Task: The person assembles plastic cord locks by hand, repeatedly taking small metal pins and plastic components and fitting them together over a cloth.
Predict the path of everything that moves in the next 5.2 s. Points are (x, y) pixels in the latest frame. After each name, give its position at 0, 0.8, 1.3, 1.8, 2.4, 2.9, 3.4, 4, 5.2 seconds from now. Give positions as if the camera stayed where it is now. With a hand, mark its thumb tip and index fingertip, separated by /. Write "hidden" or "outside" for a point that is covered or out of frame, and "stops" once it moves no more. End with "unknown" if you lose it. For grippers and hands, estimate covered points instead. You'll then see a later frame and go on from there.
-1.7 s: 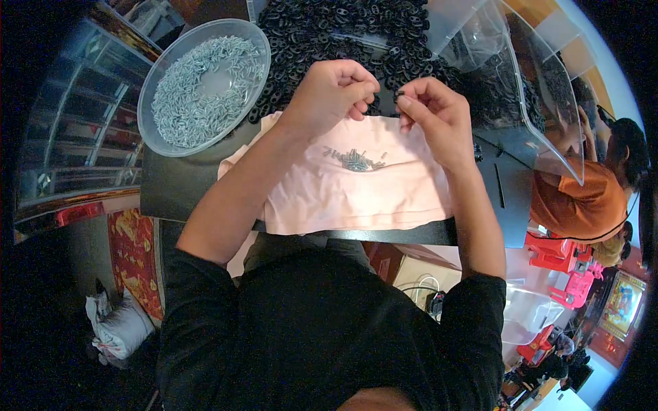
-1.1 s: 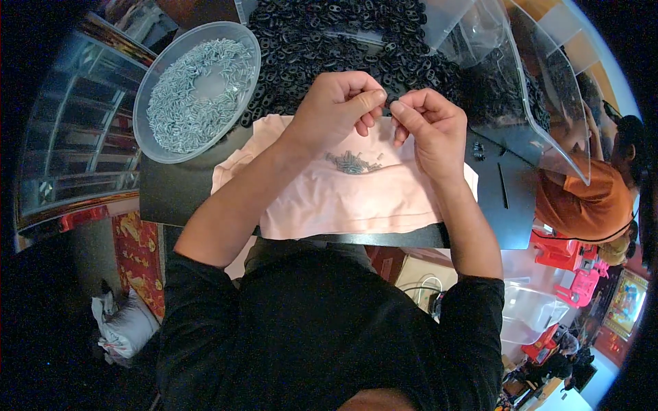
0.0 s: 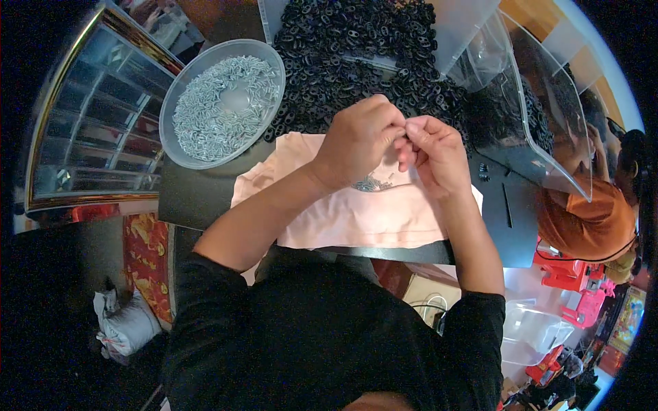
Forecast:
black plastic cord lock plunger: (411, 119) (422, 117) (424, 116) (418, 119) (404, 132) (402, 129) (397, 130) (390, 128) (386, 135)
black plastic cord lock housing: hidden hidden (371, 104) (377, 123) (387, 142) (392, 141) (393, 139) (389, 132) (387, 140)
small metal spring: (407, 117) (419, 116) (419, 115) (414, 117) (399, 135) (398, 133) hidden hidden hidden
left hand: (396, 125)/(394, 125) (331, 61)/(338, 57) (370, 110)/(371, 102) (371, 120)/(378, 110) (382, 137)/(386, 132) (385, 136)/(390, 126) (385, 135)/(387, 125) (382, 131)/(384, 117) (382, 143)/(377, 125)
right hand: (412, 122)/(402, 124) (425, 116)/(419, 109) (428, 115)/(423, 106) (421, 119)/(415, 110) (410, 131)/(407, 121) (409, 132)/(409, 122) (406, 135)/(403, 125) (387, 144)/(393, 118) (386, 151)/(390, 130)

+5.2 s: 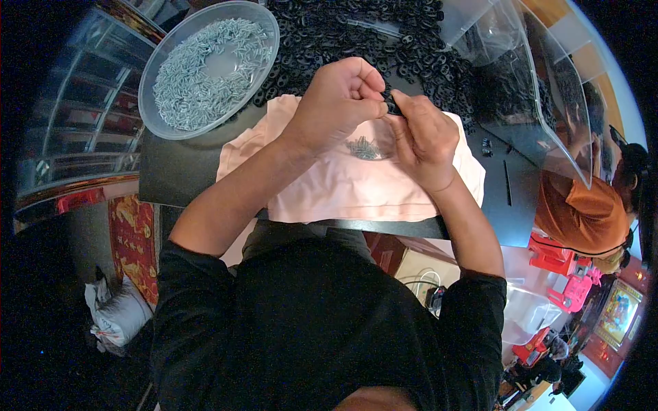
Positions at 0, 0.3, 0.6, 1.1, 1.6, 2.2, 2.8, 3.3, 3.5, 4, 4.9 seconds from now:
black plastic cord lock plunger: (391, 101) (388, 103) (391, 103) (388, 109) (526, 87) hidden hidden hidden hidden hidden hidden
black plastic cord lock housing: (392, 106) (389, 108) (392, 108) (389, 113) (527, 92) hidden hidden hidden hidden hidden hidden
black plastic cord lock plunger: hidden hidden hidden hidden hidden hidden hidden (414, 84) (415, 96) (402, 104) (400, 101)
left hand: (387, 109)/(382, 89) (384, 110)/(379, 92) (384, 110)/(380, 94) (384, 112)/(376, 95) (386, 102)/(380, 95) (390, 145)/(385, 140) (383, 135)/(385, 130) (384, 124)/(386, 118) (384, 113)/(387, 108) (387, 98)/(388, 93) (388, 93)/(387, 84)
right hand: (390, 118)/(396, 96) (390, 118)/(394, 96) (389, 119)/(394, 97) (385, 120)/(389, 102) (522, 94)/(537, 79) (451, 88)/(447, 77) (396, 85)/(396, 77) (417, 83)/(419, 89) (418, 98)/(422, 97) (406, 107)/(406, 105) (404, 105)/(405, 108)

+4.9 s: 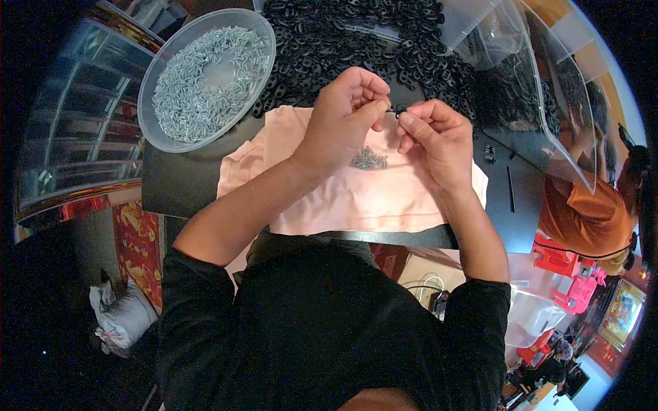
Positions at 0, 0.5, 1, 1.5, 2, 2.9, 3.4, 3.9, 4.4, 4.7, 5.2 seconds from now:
black plastic cord lock plunger: (400, 110) (397, 112) (408, 107) (402, 112) (409, 107) (422, 102) (445, 89) (447, 89) (446, 89) (440, 91) (437, 95)
small metal spring: (391, 110) (396, 108) (401, 105) (401, 106) (401, 107) (415, 104) (439, 91) (440, 91) (440, 92) (434, 94) (431, 97)
left hand: (388, 103)/(387, 93) (388, 105)/(388, 99) (391, 98)/(394, 97) (391, 111)/(390, 111) (391, 101)/(390, 115) (390, 117)/(386, 119) (362, 63)/(359, 53) (377, 69)/(376, 59) (377, 59)/(371, 52) (376, 57)/(379, 57) (381, 69)/(381, 60)
right hand: (404, 115)/(406, 117) (400, 115)/(403, 119) (413, 110)/(412, 110) (403, 116)/(407, 119) (412, 111)/(413, 110) (426, 101)/(422, 101) (450, 89)/(445, 86) (449, 89)/(445, 87) (448, 90)/(445, 88) (441, 93)/(441, 92) (440, 95)/(437, 92)

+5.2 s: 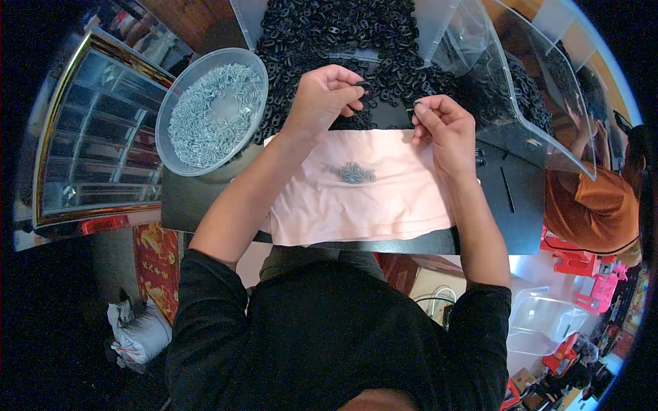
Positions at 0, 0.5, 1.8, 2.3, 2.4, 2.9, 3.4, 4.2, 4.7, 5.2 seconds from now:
black plastic cord lock plunger: (415, 107) (409, 108) (403, 115) (401, 128) (404, 128) (568, 98) hidden hidden hidden hidden
black plastic cord lock housing: (363, 85) (387, 105) (399, 114) (398, 129) (401, 129) (567, 98) hidden hidden hidden hidden
left hand: (361, 90)/(361, 82) (377, 102)/(378, 100) (390, 115)/(388, 118) (392, 132)/(386, 138) (396, 134)/(391, 140) (380, 115)/(377, 109) (380, 103)/(374, 100) (372, 141)/(376, 136) (393, 132)/(388, 132) (371, 100)/(368, 103)
right hand: (418, 106)/(415, 104) (415, 106)/(412, 107) (403, 122)/(398, 108) (397, 139)/(392, 120) (398, 138)/(394, 119) (574, 109)/(583, 98) (404, 154)/(398, 144) (394, 161)/(395, 155) (406, 127)/(403, 128) (385, 139)/(384, 128)

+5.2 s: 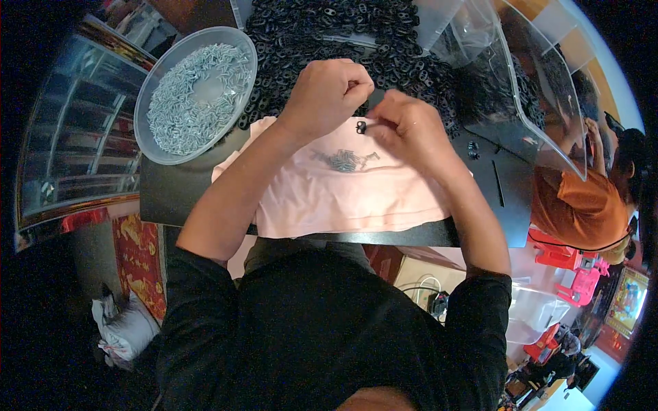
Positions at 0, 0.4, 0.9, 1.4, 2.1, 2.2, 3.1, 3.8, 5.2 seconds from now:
black plastic cord lock plunger: (361, 127) (361, 127) (353, 130) (402, 94) (402, 96) (401, 94) (430, 89) (440, 94) (382, 109)
small metal spring: hidden hidden hidden (388, 98) (388, 98) hidden hidden (409, 88) hidden
black plastic cord lock housing: hidden hidden hidden hidden hidden hidden hidden (360, 57) (381, 113)
left hand: (368, 86)/(363, 88) (367, 92)/(365, 90) (364, 89)/(363, 88) (381, 97)/(384, 97) (384, 96)/(387, 99) (385, 100)/(386, 101) (311, 34)/(318, 26) (348, 62)/(352, 54) (374, 109)/(371, 94)
right hand: (379, 127)/(379, 115) (374, 125)/(377, 123) (368, 131)/(367, 124) (399, 99)/(398, 101) (397, 101)/(399, 106) (395, 103)/(398, 110) (417, 87)/(414, 91) (419, 88)/(418, 91) (388, 115)/(389, 104)

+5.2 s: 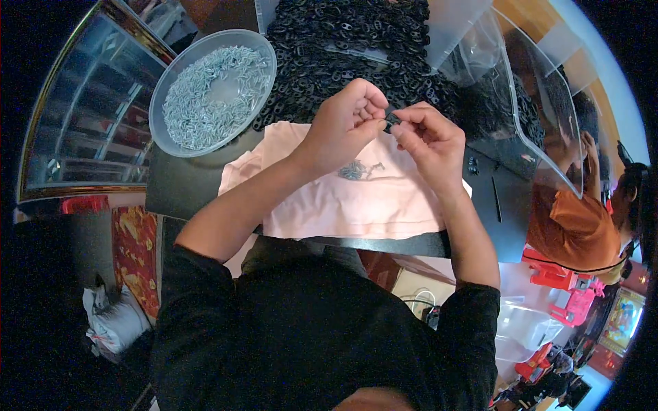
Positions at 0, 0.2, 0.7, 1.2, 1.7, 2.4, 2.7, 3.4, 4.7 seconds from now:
black plastic cord lock plunger: (394, 119) (391, 119) (392, 121) (383, 128) (543, 109) hidden hidden hidden hidden
black plastic cord lock housing: (389, 125) (389, 127) (390, 128) (385, 134) (544, 114) hidden hidden hidden hidden
black plastic cord lock plunger: hidden hidden hidden hidden hidden hidden hidden (409, 99) (389, 133)
left hand: (383, 122)/(381, 107) (383, 122)/(378, 107) (383, 124)/(378, 110) (380, 128)/(373, 117) (384, 149)/(379, 144) (384, 164)/(388, 155) (380, 164)/(381, 162) (383, 134)/(385, 129) (386, 123)/(385, 132)
right hand: (395, 128)/(397, 117) (385, 135)/(394, 116) (390, 136)/(396, 114) (383, 142)/(387, 127) (532, 115)/(549, 108) (395, 108)/(393, 100) (384, 105)/(386, 96) (408, 104)/(412, 102) (394, 133)/(397, 127)

